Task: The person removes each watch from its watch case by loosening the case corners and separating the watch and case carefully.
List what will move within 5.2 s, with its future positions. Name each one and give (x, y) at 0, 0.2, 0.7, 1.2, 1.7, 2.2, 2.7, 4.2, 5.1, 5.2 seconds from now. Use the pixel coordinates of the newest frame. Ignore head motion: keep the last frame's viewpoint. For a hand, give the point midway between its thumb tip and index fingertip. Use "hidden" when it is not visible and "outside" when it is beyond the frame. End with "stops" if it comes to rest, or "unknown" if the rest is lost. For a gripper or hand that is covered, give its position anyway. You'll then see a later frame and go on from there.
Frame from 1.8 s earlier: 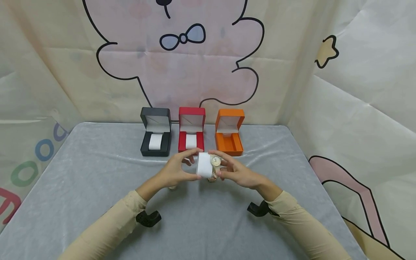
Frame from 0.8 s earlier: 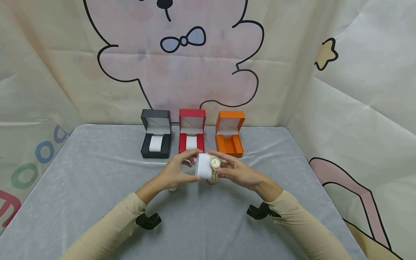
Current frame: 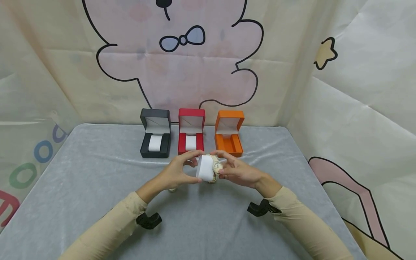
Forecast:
white watch cushion: (205, 168) (206, 169) (203, 164) (203, 164) (205, 160) (210, 155) (216, 152) (222, 144) (227, 144) (228, 143)
cream watch with round face: (217, 165) (218, 167) (221, 163) (229, 160) (235, 160) (242, 158) (248, 159) (253, 163) (256, 163) (256, 164)
left hand: (206, 168) (207, 169) (204, 165) (202, 164) (204, 160) (210, 155) (216, 152) (223, 145) (228, 144) (229, 143)
right hand: (216, 164) (215, 165) (220, 161) (229, 157) (235, 157) (243, 156) (250, 157) (255, 161) (259, 162) (259, 162)

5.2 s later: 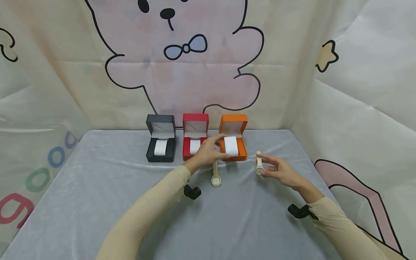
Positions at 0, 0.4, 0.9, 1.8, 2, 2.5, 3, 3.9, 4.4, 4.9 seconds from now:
cream watch with round face: (259, 166) (259, 166) (259, 167) (260, 169) (260, 169) (259, 170) (261, 173) stops
right hand: (262, 165) (261, 165) (262, 163) (263, 167) (262, 168) (262, 169) stops

